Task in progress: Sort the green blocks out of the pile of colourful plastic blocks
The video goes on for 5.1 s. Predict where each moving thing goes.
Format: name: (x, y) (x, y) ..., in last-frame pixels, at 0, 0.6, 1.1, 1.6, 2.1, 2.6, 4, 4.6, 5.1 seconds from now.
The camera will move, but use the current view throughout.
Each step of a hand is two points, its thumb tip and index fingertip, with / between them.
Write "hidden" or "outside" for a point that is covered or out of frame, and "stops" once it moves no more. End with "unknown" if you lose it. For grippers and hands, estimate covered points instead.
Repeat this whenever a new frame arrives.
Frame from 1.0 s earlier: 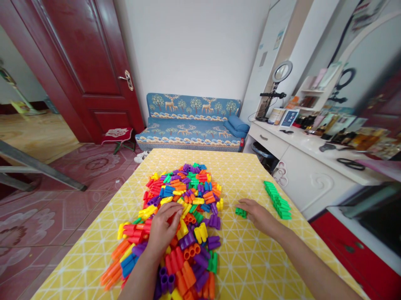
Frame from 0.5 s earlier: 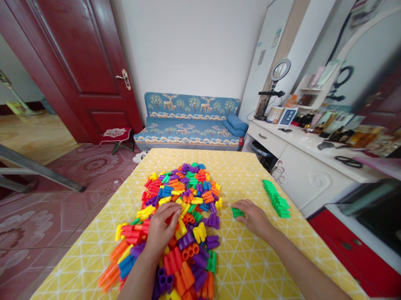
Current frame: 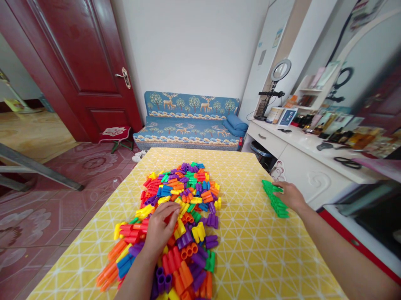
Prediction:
green plastic block: (278, 189) (274, 190) (277, 192) (279, 194) (281, 197) hidden hidden hidden hidden
orange plastic block: hidden hidden hidden hidden hidden hidden (238, 184) (242, 184) (246, 178)
right hand: (274, 191)/(271, 184) (269, 191)/(269, 186) (278, 190)/(276, 188) (278, 192)/(278, 190) (284, 189)/(280, 195) (257, 186)/(255, 183) (237, 184)/(239, 182) (240, 189)/(238, 185) (243, 185)/(242, 179)

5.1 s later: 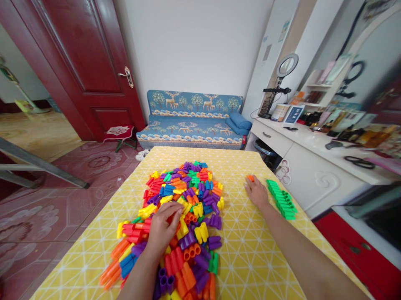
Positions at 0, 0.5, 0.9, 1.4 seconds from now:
right hand: (247, 186)/(246, 179) (233, 188)/(231, 181) (220, 190)/(220, 189) unknown

